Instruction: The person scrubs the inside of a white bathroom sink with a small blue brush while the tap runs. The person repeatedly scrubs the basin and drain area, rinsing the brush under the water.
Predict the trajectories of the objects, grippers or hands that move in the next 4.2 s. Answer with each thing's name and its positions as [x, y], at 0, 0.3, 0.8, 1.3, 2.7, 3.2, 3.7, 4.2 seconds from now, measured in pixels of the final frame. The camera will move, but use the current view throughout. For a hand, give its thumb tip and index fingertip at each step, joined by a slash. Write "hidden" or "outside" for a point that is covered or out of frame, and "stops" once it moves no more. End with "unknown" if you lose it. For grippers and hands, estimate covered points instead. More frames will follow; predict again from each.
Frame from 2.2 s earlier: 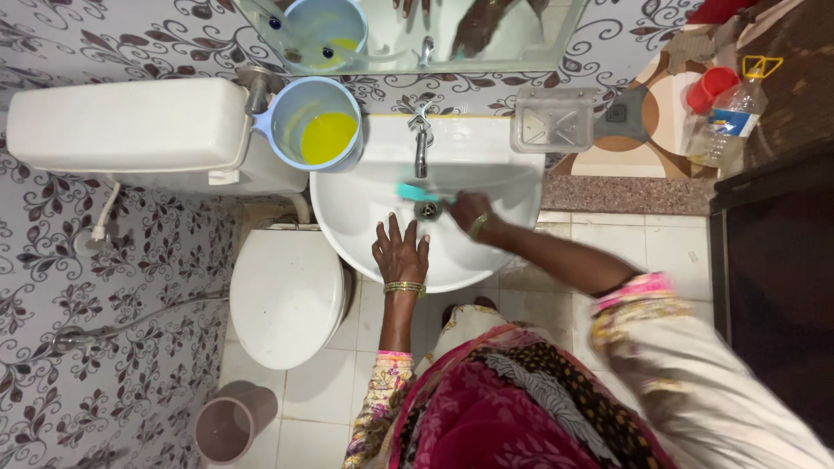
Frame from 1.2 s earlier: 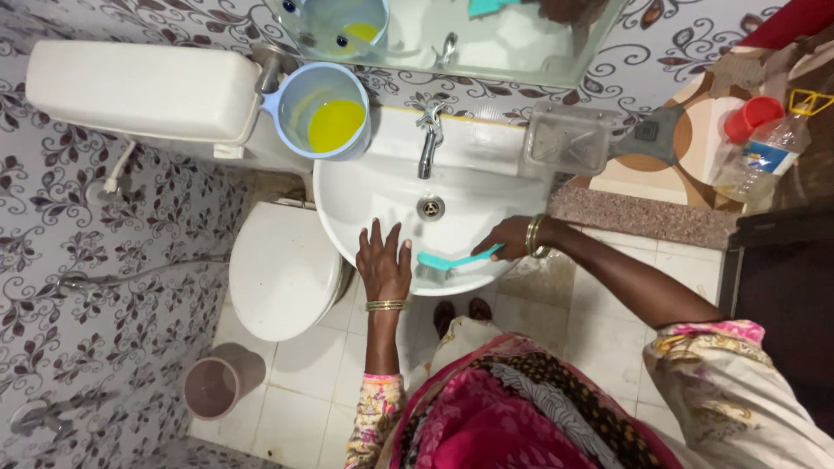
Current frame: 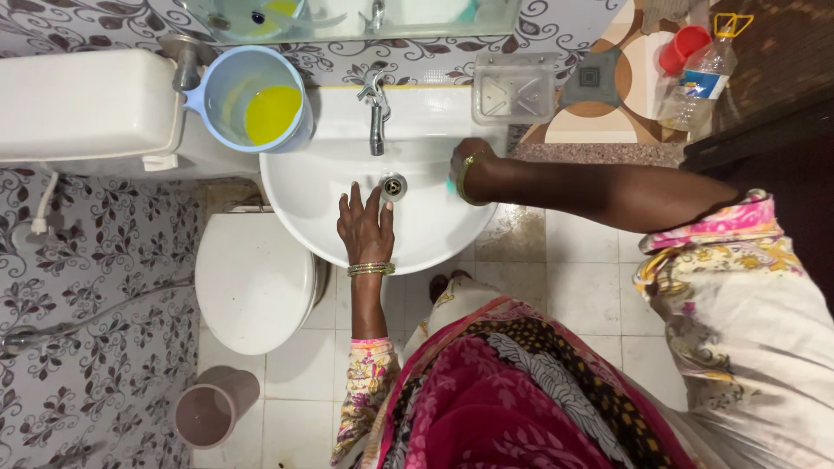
small turquoise scrub brush: [453, 186] [473, 198] [435, 233] [392, 226] [472, 155] [432, 210] [409, 204] [382, 196]
left hand: [389, 204]/[378, 187] [386, 206]/[376, 189] [374, 203]/[364, 188] [363, 206]/[354, 191] [377, 210]/[370, 195] [376, 212]/[368, 196] [374, 206]/[358, 191] [369, 172]/[348, 163]
right hand: [486, 188]/[481, 183] [486, 195]/[481, 190] [466, 218]/[446, 219] [416, 227]/[397, 220] [497, 165]/[458, 164] [462, 207]/[441, 204] [439, 213]/[423, 205] [394, 209]/[381, 194]

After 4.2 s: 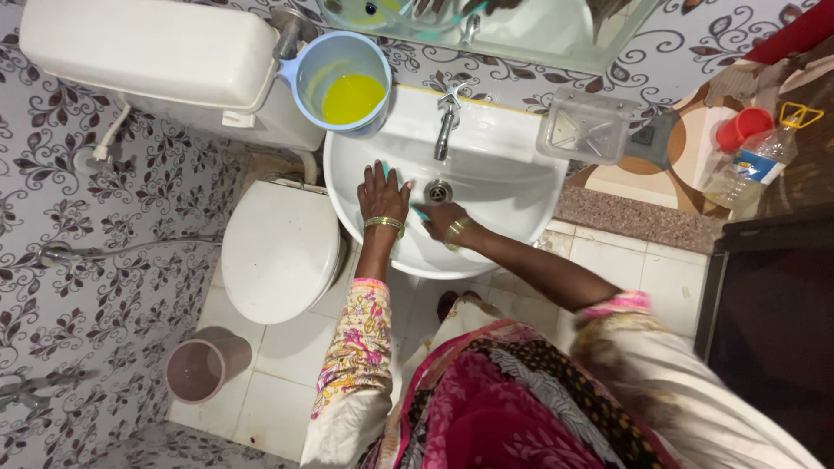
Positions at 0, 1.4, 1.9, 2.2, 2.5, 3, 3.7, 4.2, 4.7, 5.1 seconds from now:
small turquoise scrub brush: [416, 208] [433, 253] [461, 250] [480, 225] [464, 257] [458, 255] [450, 249] [444, 248] [461, 246] [393, 203]
left hand: [410, 184]/[391, 171] [415, 270]/[407, 264] [443, 268]/[441, 259] [471, 239]/[470, 228] [440, 271]/[442, 259] [431, 267]/[431, 258] [430, 257]/[425, 257] [425, 258]/[423, 259] [442, 259]/[440, 260] [400, 221]/[397, 225]
right hand: [424, 224]/[415, 207] [445, 199]/[442, 167] [449, 177]/[461, 128] [453, 172]/[465, 122] [467, 183]/[476, 136] [482, 198]/[488, 155] [486, 210]/[490, 166] [475, 194]/[497, 143] [462, 184]/[478, 131] [447, 199]/[454, 146]

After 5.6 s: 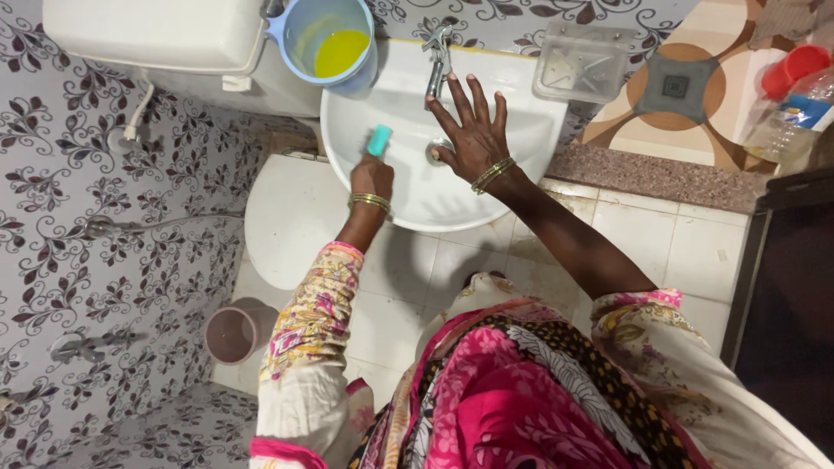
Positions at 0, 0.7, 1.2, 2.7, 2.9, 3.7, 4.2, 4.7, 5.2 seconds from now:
small turquoise scrub brush: [374, 154] [422, 190] [461, 199] [474, 201] [485, 178] [387, 159] [422, 189] [414, 168] [493, 149]
left hand: [382, 180]/[381, 181] [410, 206]/[409, 208] [450, 207]/[442, 208] [463, 218]/[456, 217] [479, 187]/[475, 187] [394, 182]/[392, 185] [408, 203]/[404, 203] [429, 200]/[403, 155] [427, 184]/[407, 145]
right hand: [434, 155]/[430, 100] [438, 162]/[432, 113] [438, 155]/[433, 108] [455, 104]/[484, 43] [460, 107]/[489, 47] [460, 128]/[476, 68] [455, 157]/[456, 144] [419, 193]/[417, 188] [514, 156]/[512, 151]

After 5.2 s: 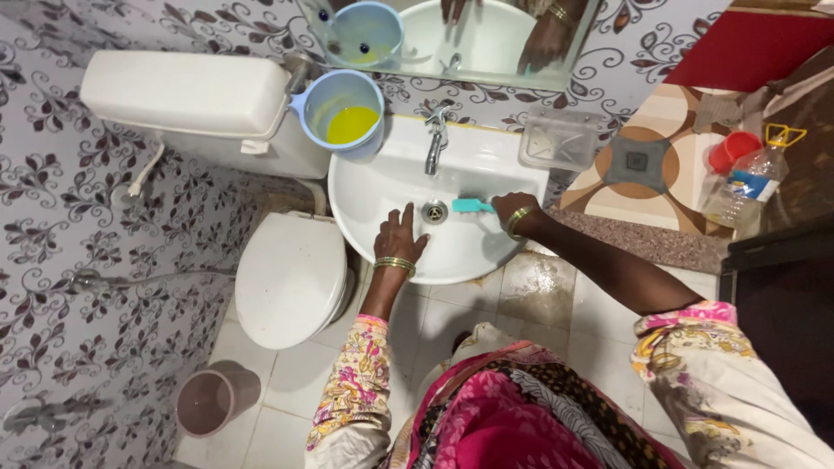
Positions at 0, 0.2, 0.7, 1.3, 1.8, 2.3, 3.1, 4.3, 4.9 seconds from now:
small turquoise scrub brush: [485, 207] [492, 211] [412, 195] [404, 198] [428, 251] [443, 258] [394, 222] [473, 204] [440, 249]
left hand: [427, 238]/[408, 204] [423, 236]/[405, 206] [412, 241]/[397, 215] [407, 235]/[393, 210] [415, 227]/[401, 205] [404, 214]/[388, 197] [395, 200]/[382, 190] [409, 212]/[399, 204] [408, 212]/[395, 205]
right hand: [504, 214]/[502, 209] [516, 214]/[514, 207] [443, 211]/[431, 200] [428, 219]/[418, 209] [455, 254]/[443, 250] [473, 253]/[460, 249] [396, 233]/[388, 217] [496, 220]/[495, 215] [468, 256]/[455, 249]

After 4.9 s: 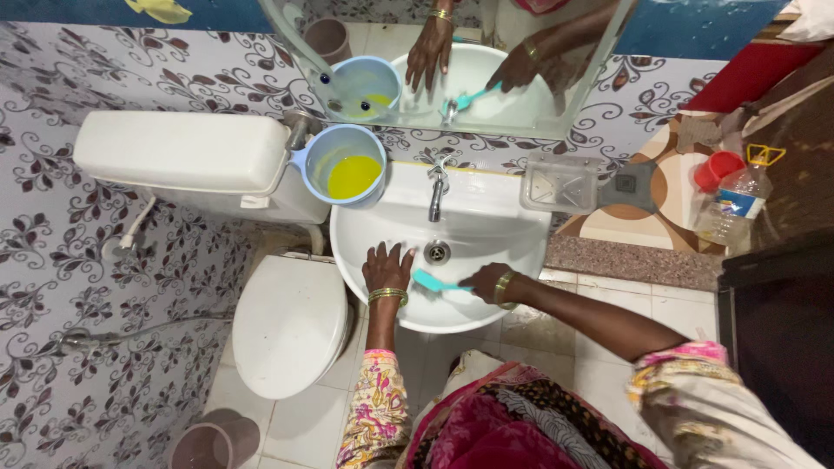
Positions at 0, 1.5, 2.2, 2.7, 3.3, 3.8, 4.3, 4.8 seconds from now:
small turquoise scrub brush: [446, 287] [410, 254] [418, 286] [411, 242] [481, 288] [439, 294] [432, 292] [440, 294]
left hand: [413, 254]/[399, 246] [409, 254]/[397, 244] [408, 253]/[396, 244] [417, 249]/[406, 240] [429, 250]/[418, 239] [424, 252]/[413, 243] [419, 252]/[408, 244] [414, 254]/[403, 245]
right hand: [475, 292]/[460, 285] [427, 270]/[421, 261] [431, 295]/[419, 283] [436, 259]/[427, 248] [499, 283]/[495, 284] [458, 290]/[463, 292] [453, 290]/[440, 285] [471, 285]/[457, 283]

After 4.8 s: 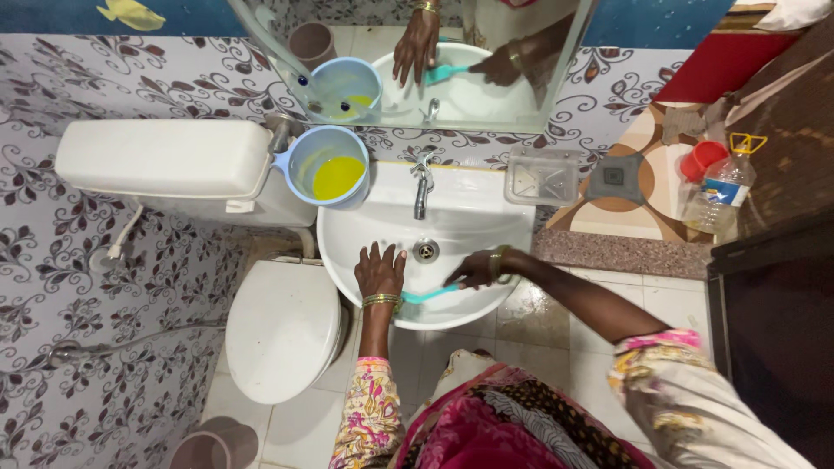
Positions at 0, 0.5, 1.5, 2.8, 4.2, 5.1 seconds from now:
small turquoise scrub brush: [431, 294] [435, 295] [415, 263] [383, 253] [394, 278] [437, 288]
left hand: [404, 255]/[393, 247] [403, 259]/[393, 251] [409, 254]/[390, 241] [399, 272]/[393, 265] [395, 288]/[397, 290] [430, 301]/[431, 304]
right hand: [462, 285]/[448, 283] [460, 296]/[446, 291] [433, 280]/[425, 269] [392, 268]/[382, 266] [401, 248]/[412, 202] [435, 252]/[444, 215]

